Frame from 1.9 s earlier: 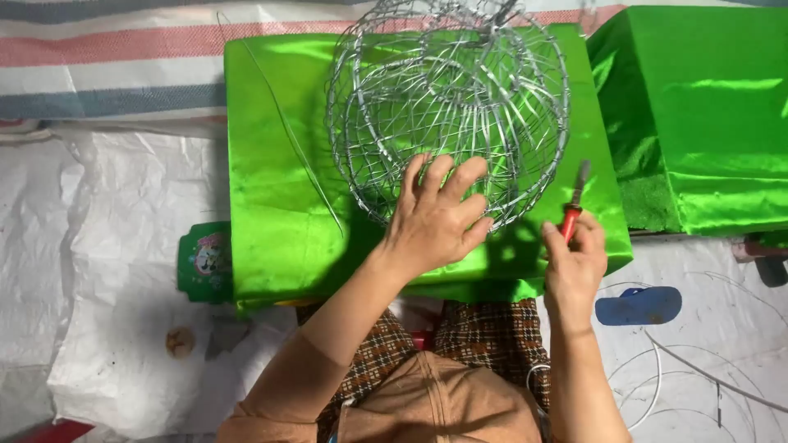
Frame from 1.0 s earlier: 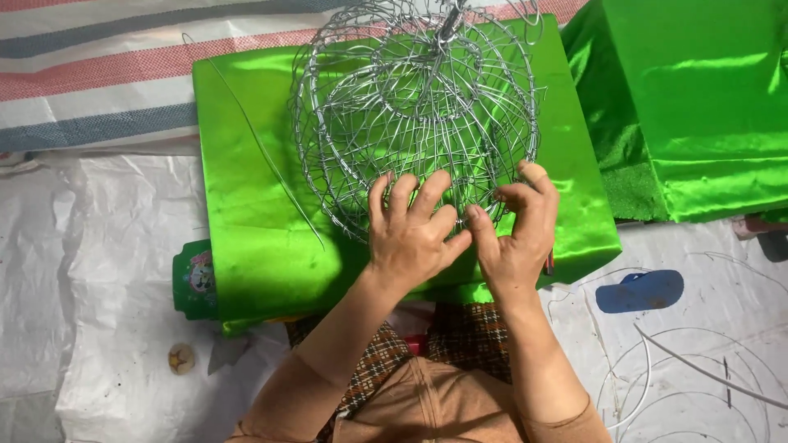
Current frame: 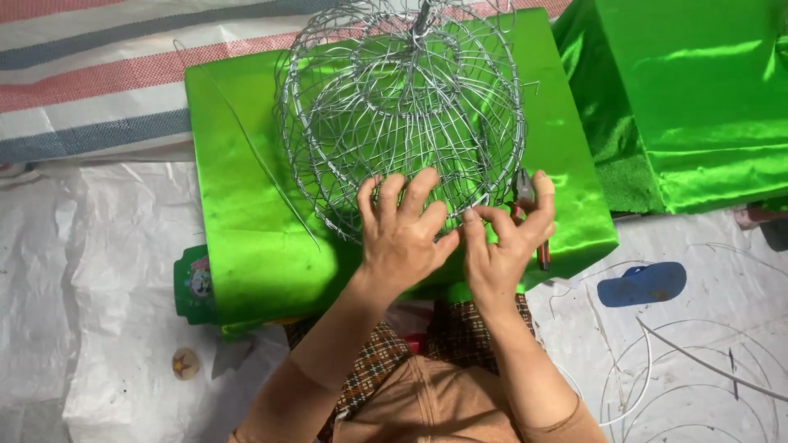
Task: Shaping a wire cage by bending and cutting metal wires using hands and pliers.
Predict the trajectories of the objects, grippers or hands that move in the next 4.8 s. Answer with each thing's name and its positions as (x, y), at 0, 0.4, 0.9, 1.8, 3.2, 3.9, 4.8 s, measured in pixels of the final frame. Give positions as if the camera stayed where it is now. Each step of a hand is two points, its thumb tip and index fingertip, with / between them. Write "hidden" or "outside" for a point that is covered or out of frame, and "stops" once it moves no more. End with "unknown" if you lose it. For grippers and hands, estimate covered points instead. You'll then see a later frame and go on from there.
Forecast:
silver wire cage: (401, 119) (403, 123) (404, 119) (418, 117) (417, 115) (421, 115) (425, 119)
left hand: (462, 221)/(432, 224) (470, 220)/(434, 221) (473, 225)/(433, 218) (462, 207)/(434, 209) (434, 223)/(398, 223) (424, 232)/(406, 218) (486, 168)/(494, 114)
right hand: (466, 208)/(471, 211) (470, 196)/(466, 216) (491, 162)/(501, 156) (495, 145)/(518, 130) (503, 133)/(509, 133) (500, 151)/(502, 137) (503, 158)/(506, 130)

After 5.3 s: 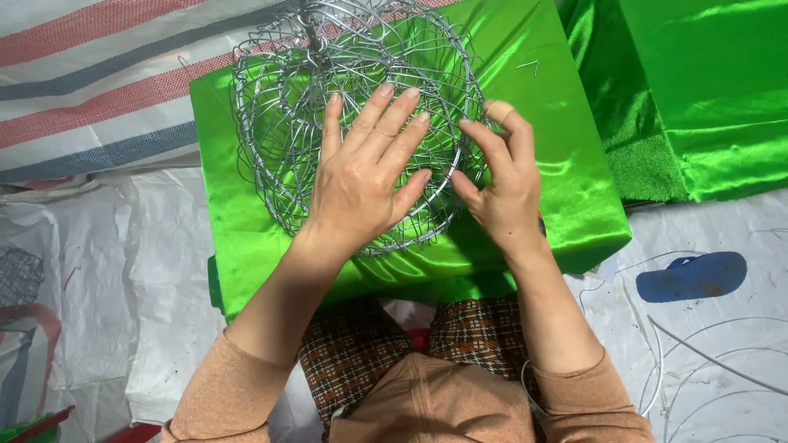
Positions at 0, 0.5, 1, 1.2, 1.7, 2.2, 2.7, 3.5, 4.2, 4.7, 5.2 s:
silver wire cage: (357, 127) (354, 127) (354, 132) (356, 128) (351, 129) (351, 139) (347, 141) stops
left hand: (426, 170)/(425, 114) (429, 169)/(440, 129) (433, 169)/(435, 125) (431, 174)/(437, 108) (376, 210)/(350, 158) (382, 215)/(358, 165) (379, 215)/(358, 165) (359, 227)/(353, 191) (359, 229)/(356, 194) (399, 246)/(356, 194) (402, 239)/(362, 197)
right hand: (454, 175)/(464, 124) (471, 169)/(452, 128) (463, 175)/(454, 127) (468, 174)/(478, 127) (489, 164)/(492, 131) (422, 220)/(430, 207) (414, 215)/(422, 212) (412, 226)/(439, 203) (407, 206)/(418, 205) (379, 234)/(427, 195) (389, 223)/(401, 219)

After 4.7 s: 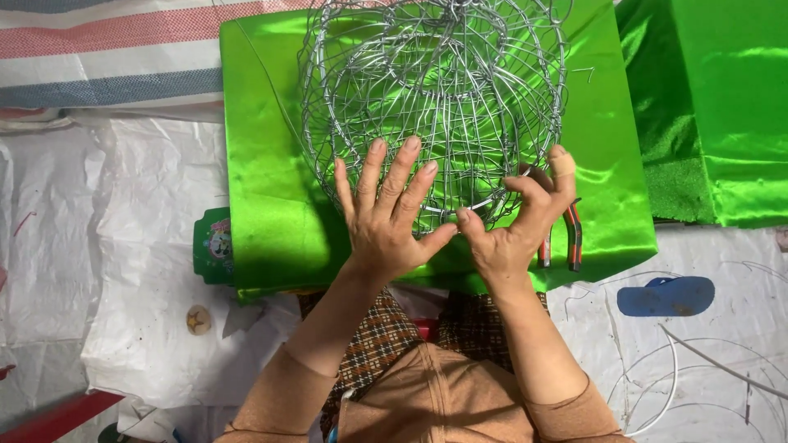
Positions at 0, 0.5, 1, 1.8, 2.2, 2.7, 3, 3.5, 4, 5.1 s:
left hand: (465, 225)/(437, 164) (463, 219)/(443, 167) (460, 215)/(443, 166) (457, 232)/(468, 211) (512, 271)/(477, 211) (526, 261)/(473, 192) (524, 265)/(478, 190) (507, 249)/(475, 190) (483, 220)/(472, 179) (496, 286)/(442, 217)
right hand: (452, 209)/(506, 177) (465, 199)/(473, 197) (468, 198)/(473, 203) (494, 210)/(510, 202) (520, 189)/(522, 177) (514, 187)/(507, 175) (516, 198)/(510, 179) (528, 186)/(508, 196) (517, 187)/(505, 194) (484, 207)/(492, 195)

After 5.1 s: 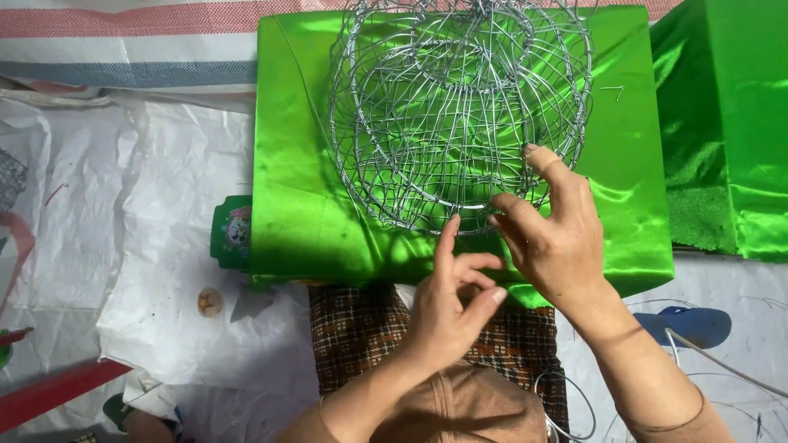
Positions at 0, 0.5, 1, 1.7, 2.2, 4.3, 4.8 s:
left hand: (498, 291)/(450, 217) (445, 202)/(435, 182) (451, 203)/(439, 200) (447, 200)/(438, 201) (445, 200)/(440, 200) outside (359, 171)/(342, 138)
right hand: (492, 211)/(501, 199) (451, 212)/(466, 190) (462, 218)/(471, 191) (473, 215)/(485, 194) (473, 208)/(484, 189) (479, 227)/(488, 212) (523, 210)/(550, 183)

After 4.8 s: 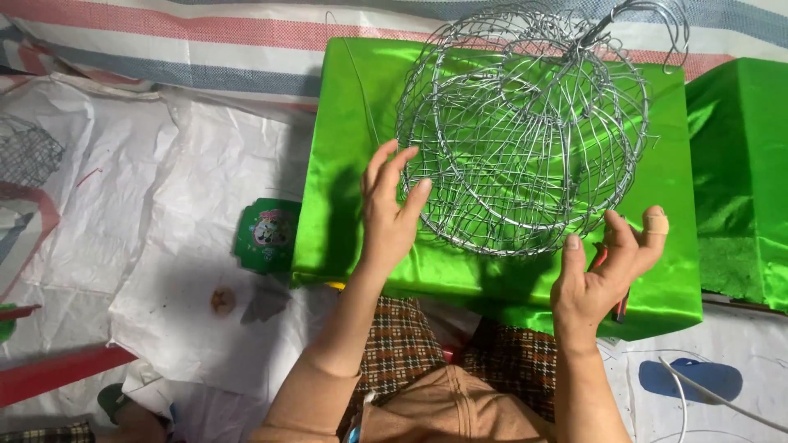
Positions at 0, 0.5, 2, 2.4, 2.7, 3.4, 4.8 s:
silver wire cage: (522, 133) (522, 133) (542, 138) (523, 146) (517, 151) (518, 138) (524, 138)
left hand: (429, 183)/(415, 152) (419, 135)/(394, 105) (486, 140)/(463, 125) (471, 206)/(463, 163) (412, 177)/(409, 146) (488, 246)/(478, 219) (484, 244)/(490, 214)
right hand: (576, 234)/(606, 211) (594, 221)/(629, 197) (683, 63)/(669, 103) (630, 46)/(625, 75) (649, 62)/(651, 61) (528, 215)/(537, 206) (521, 225)/(534, 206)

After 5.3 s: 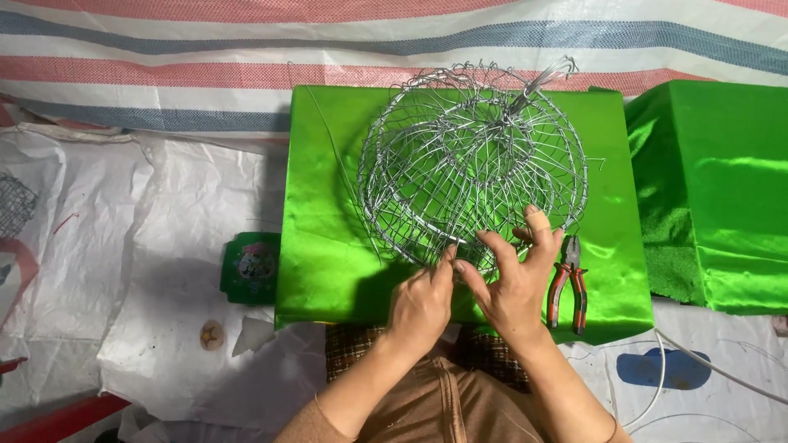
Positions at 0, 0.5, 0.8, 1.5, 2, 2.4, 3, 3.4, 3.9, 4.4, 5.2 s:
left hand: (449, 273)/(453, 253) (436, 272)/(431, 259) (446, 265)/(439, 222) (458, 263)/(437, 235) (463, 260)/(439, 238) (463, 259)/(440, 238) (466, 260)/(443, 238) (470, 265)/(443, 240) (452, 257)/(439, 237) stops
right hand: (455, 256)/(481, 232) (468, 262)/(498, 245) (459, 286)/(480, 276) (435, 274)/(478, 240) (440, 268)/(483, 229) (446, 264)/(485, 224) (443, 253)/(481, 225) (450, 259)/(484, 228) (448, 263)/(498, 226) (452, 265)/(498, 224) (448, 264)/(488, 215)

